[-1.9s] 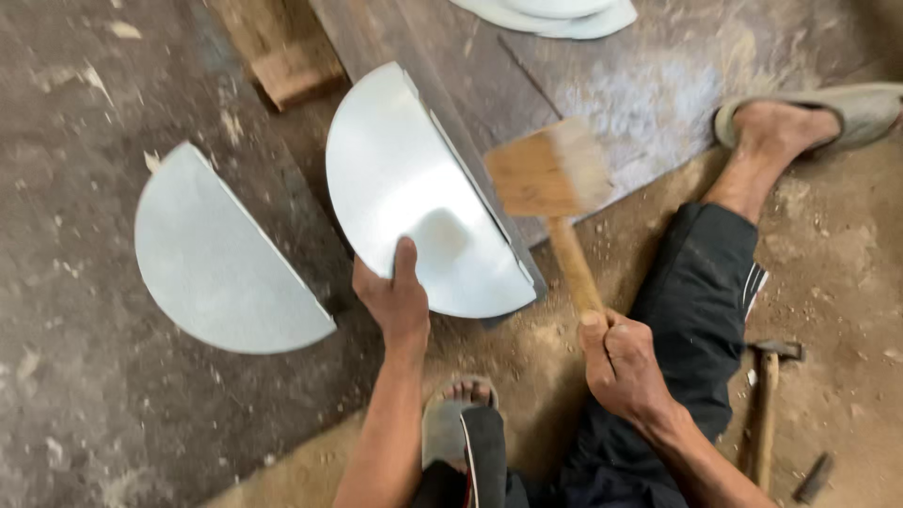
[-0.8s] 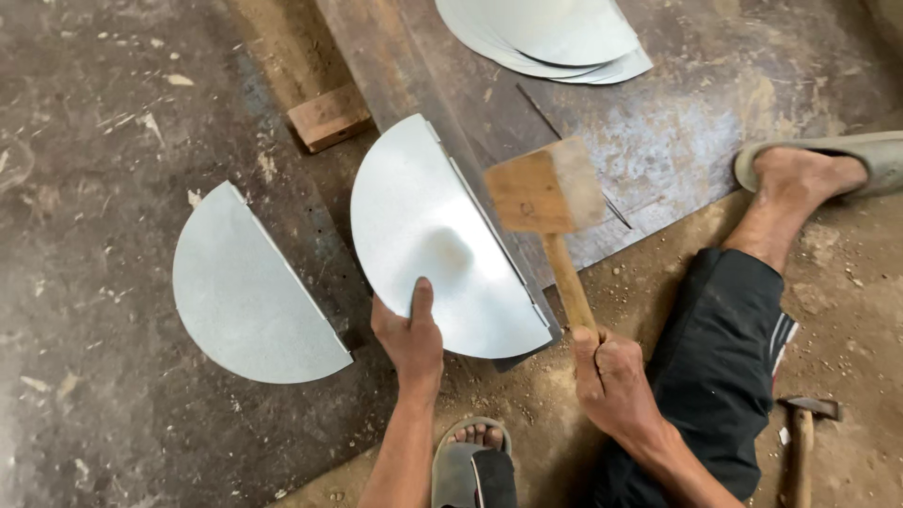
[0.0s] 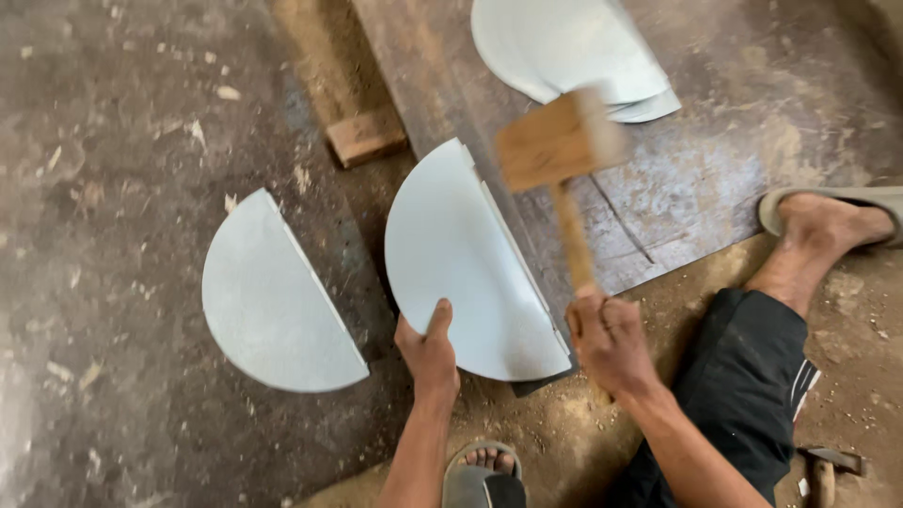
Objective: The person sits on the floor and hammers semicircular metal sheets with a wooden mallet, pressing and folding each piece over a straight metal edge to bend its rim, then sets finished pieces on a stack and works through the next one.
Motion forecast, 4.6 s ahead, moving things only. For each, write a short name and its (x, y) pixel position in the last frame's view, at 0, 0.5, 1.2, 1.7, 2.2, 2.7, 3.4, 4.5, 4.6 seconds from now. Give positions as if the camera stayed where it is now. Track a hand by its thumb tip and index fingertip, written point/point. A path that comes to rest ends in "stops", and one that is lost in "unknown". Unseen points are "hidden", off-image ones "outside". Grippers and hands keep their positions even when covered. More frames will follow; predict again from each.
wooden mallet: (557, 140) (537, 143) (548, 195) (560, 257) (578, 282) (578, 219) (505, 175) (557, 324) (567, 363)
semicircular metal sheet: (466, 271) (465, 269) (459, 264) (453, 258) (453, 259) (457, 260) (456, 265) (506, 228) (501, 231)
left hand: (444, 305)/(434, 289) (444, 304)/(431, 287) (439, 302)/(424, 281) (435, 299)/(419, 280) (437, 297)/(417, 277) (441, 295)/(427, 283) (439, 301)/(422, 282) (519, 260)/(482, 190) (506, 265)/(467, 192)
right hand: (581, 291)/(579, 339) (582, 292)/(573, 321) (601, 339)/(597, 380) (609, 405)/(616, 441) (613, 414)/(607, 413) (602, 359)/(605, 394) (553, 305)/(571, 331) (600, 474)/(603, 503) (606, 490)/(595, 498)

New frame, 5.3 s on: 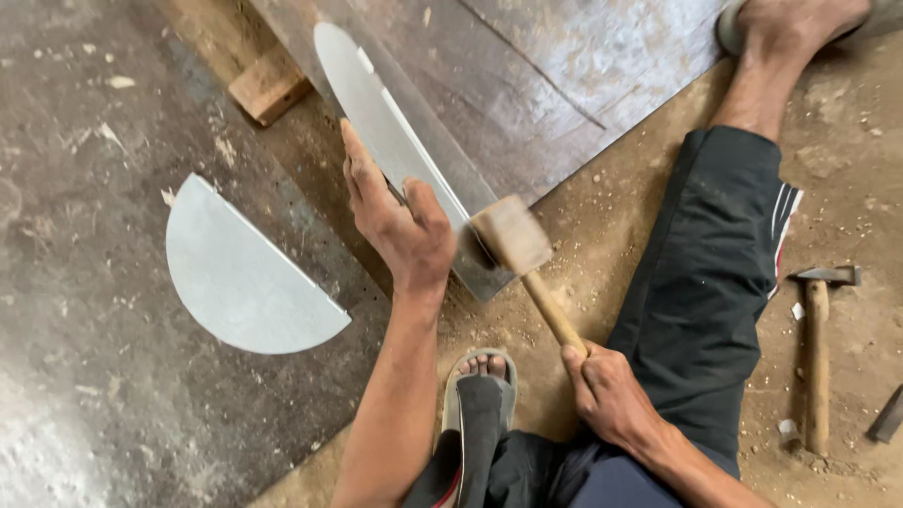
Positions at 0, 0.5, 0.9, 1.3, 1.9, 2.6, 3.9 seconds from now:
wooden mallet: (509, 236) (547, 206) (482, 191) (502, 169) (471, 127) (494, 123) (470, 76)
semicircular metal sheet: (392, 148) (404, 163) (404, 164) (408, 165) (409, 167) (402, 171) (400, 176)
left hand: (413, 185)/(347, 126) (419, 201)/(349, 145) (422, 201)/(358, 144) (422, 203)/(354, 146) (420, 205)/(356, 150) stops
right hand: (575, 357)/(582, 375) (569, 330)/(574, 354) (544, 313)/(561, 343) (556, 314)/(564, 341) (533, 279)/(538, 306) (532, 270)/(542, 307) (505, 229)/(516, 260)

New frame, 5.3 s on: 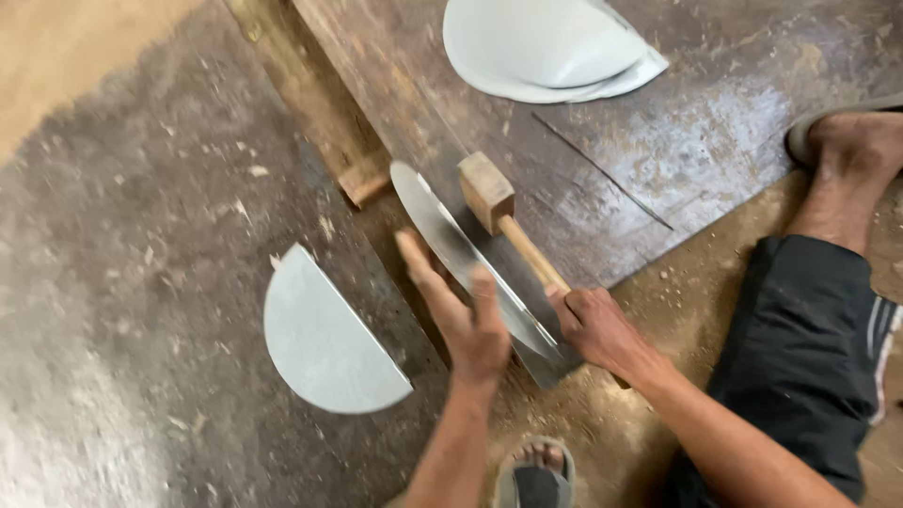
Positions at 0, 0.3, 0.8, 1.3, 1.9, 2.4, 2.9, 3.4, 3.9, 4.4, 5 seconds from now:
wooden mallet: (485, 192) (490, 213) (501, 230) (478, 203) (459, 195) (451, 208) (813, 299) (691, 244) (497, 136) (516, 156) (599, 215)
semicircular metal sheet: (466, 264) (468, 261) (531, 342) (525, 334) (519, 340) (525, 343) (586, 331) (482, 255) (504, 260) (501, 256) (486, 252)
left hand: (476, 270)/(408, 241) (394, 215)/(393, 165) (476, 312)/(489, 316) (485, 284)/(494, 302) (484, 286)/(489, 306) (484, 287)/(491, 303) (573, 319)/(579, 311) (428, 279)/(424, 298) (447, 294)/(439, 287) (444, 293)/(436, 287) (442, 291)/(431, 283)
right hand: (550, 297)/(571, 337) (553, 317)/(581, 354) (571, 335)/(598, 369) (566, 329)/(582, 353) (546, 310)/(568, 342) (549, 305)/(565, 329) (812, 403)/(796, 447) (691, 362)/(693, 396) (546, 266)/(577, 289) (568, 282)/(594, 313) (624, 357)/(643, 384)

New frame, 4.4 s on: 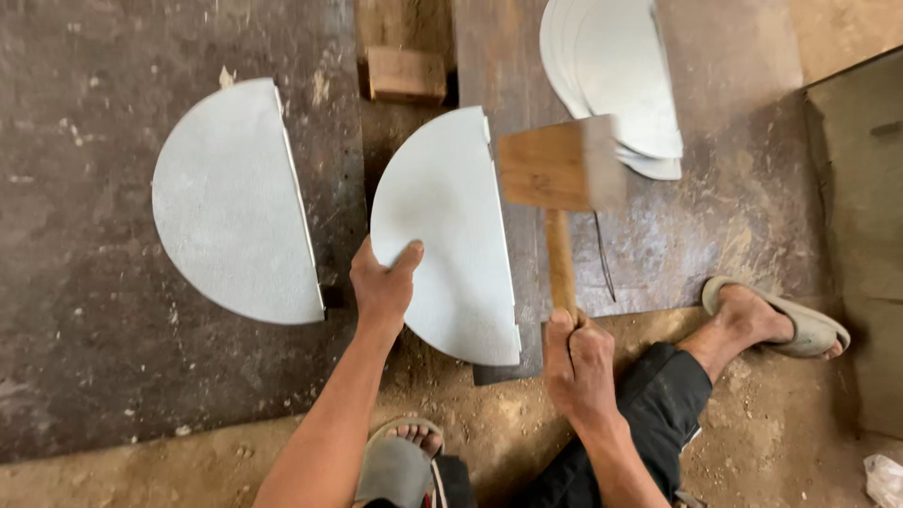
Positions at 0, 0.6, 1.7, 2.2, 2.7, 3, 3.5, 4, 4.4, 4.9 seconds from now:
wooden mallet: (559, 167) (594, 261) (572, 359) (561, 360) (573, 366) (583, 363) (576, 363) stops
semicircular metal sheet: (451, 237) (440, 225) (420, 254) (581, 44) (601, 85) stops
semicircular metal sheet: (237, 206) (237, 206) (237, 206) (237, 206) (237, 206) (252, 214) (264, 205) (459, 229) (464, 244) (465, 252)
thin metal wire: (600, 240) (600, 240) (600, 240) (600, 240) (600, 240) (600, 240) (600, 240) (600, 240) (602, 244) (586, 345)
left hand: (416, 246)/(403, 234) (415, 243)/(401, 228) (421, 287)/(408, 235) (626, 41)/(567, 79) (379, 273)/(381, 267) (301, 225)/(277, 223) (331, 231)/(312, 240) (531, 282)/(513, 249) (523, 313)/(520, 264) (516, 273)/(521, 247)
right hand: (557, 305)/(553, 340) (570, 391)/(566, 418) (533, 450)/(537, 483) (516, 429)/(522, 466) (534, 431)/(536, 463) (545, 429)/(555, 417) (585, 415)/(611, 395) (589, 281)/(596, 290) (601, 309)/(609, 311) (570, 421)/(563, 420)

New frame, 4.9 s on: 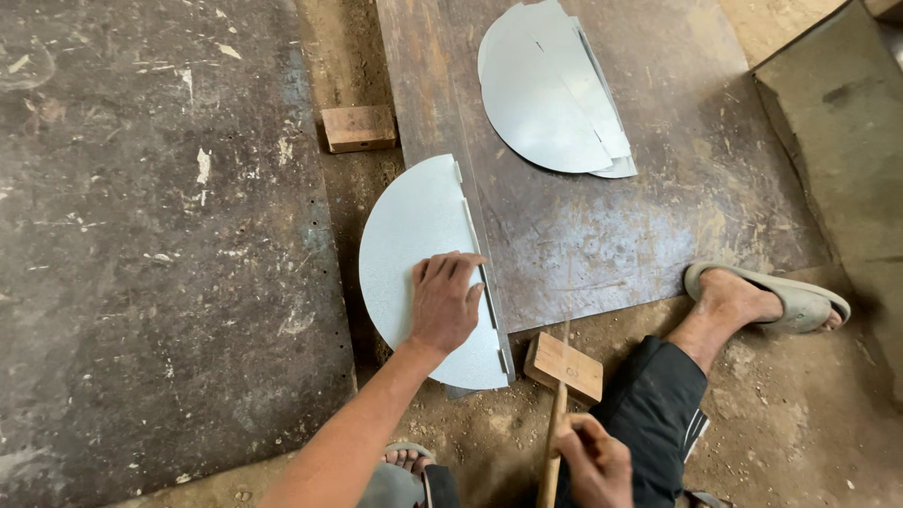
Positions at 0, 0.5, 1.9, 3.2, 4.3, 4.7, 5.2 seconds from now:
wooden mallet: (564, 368) (564, 368) (564, 368) (573, 364) (565, 343) (595, 360) (579, 350)
semicircular metal sheet: (429, 271) (416, 273) (421, 264) (412, 257) (404, 245) stops
thin metal wire: (566, 346) (488, 281) (518, 278) (496, 262) (486, 228) stops
left hand: (482, 285)/(481, 259) (464, 274)/(478, 252) (487, 285)/(504, 255) (496, 316)/(502, 281) (480, 287)/(491, 260) stops
right hand: (561, 426)/(555, 425) (512, 376)/(515, 376) (518, 322)/(527, 325) (545, 454)/(552, 457) (563, 472)/(563, 507) (565, 473)/outside (558, 464)/(561, 497)

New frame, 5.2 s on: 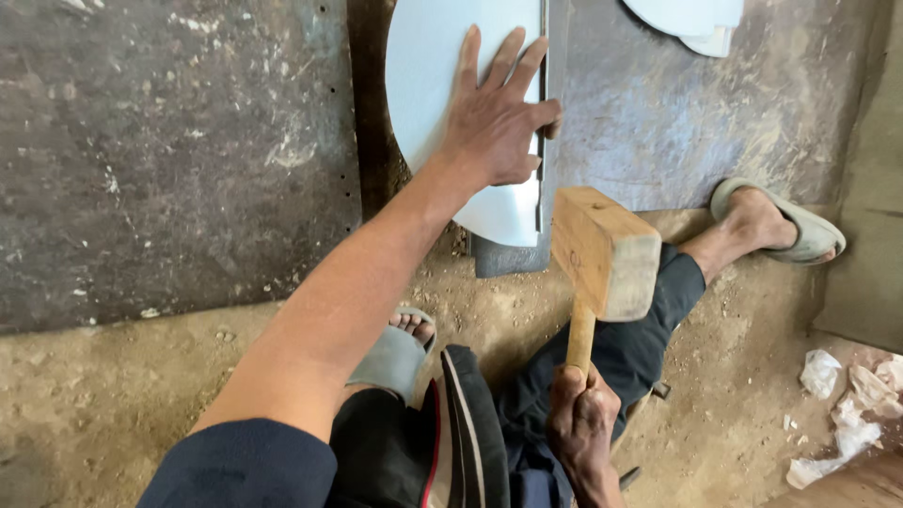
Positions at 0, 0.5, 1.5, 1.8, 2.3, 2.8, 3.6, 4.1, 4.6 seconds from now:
wooden mallet: (604, 254) (667, 250) (577, 242) (575, 250) outside outside outside outside outside
thin metal wire: (543, 90) (543, 89) (537, 83) (537, 133) (535, 145) (534, 154) stops
left hand: (523, 162)/(545, 132) (525, 163)/(543, 129) (523, 164)/(538, 138) (553, 87)/(534, 30) (543, 89)/(526, 36) (541, 83)/(532, 39) stops
right hand: (567, 359)/(556, 382) (593, 364)/(565, 390) (565, 356)/(555, 385) (571, 301)/(557, 329) (612, 159)/(580, 184) (587, 94)/(585, 140) (591, 88)/(574, 142) (589, 93)/(566, 132) (598, 98)/(573, 143)

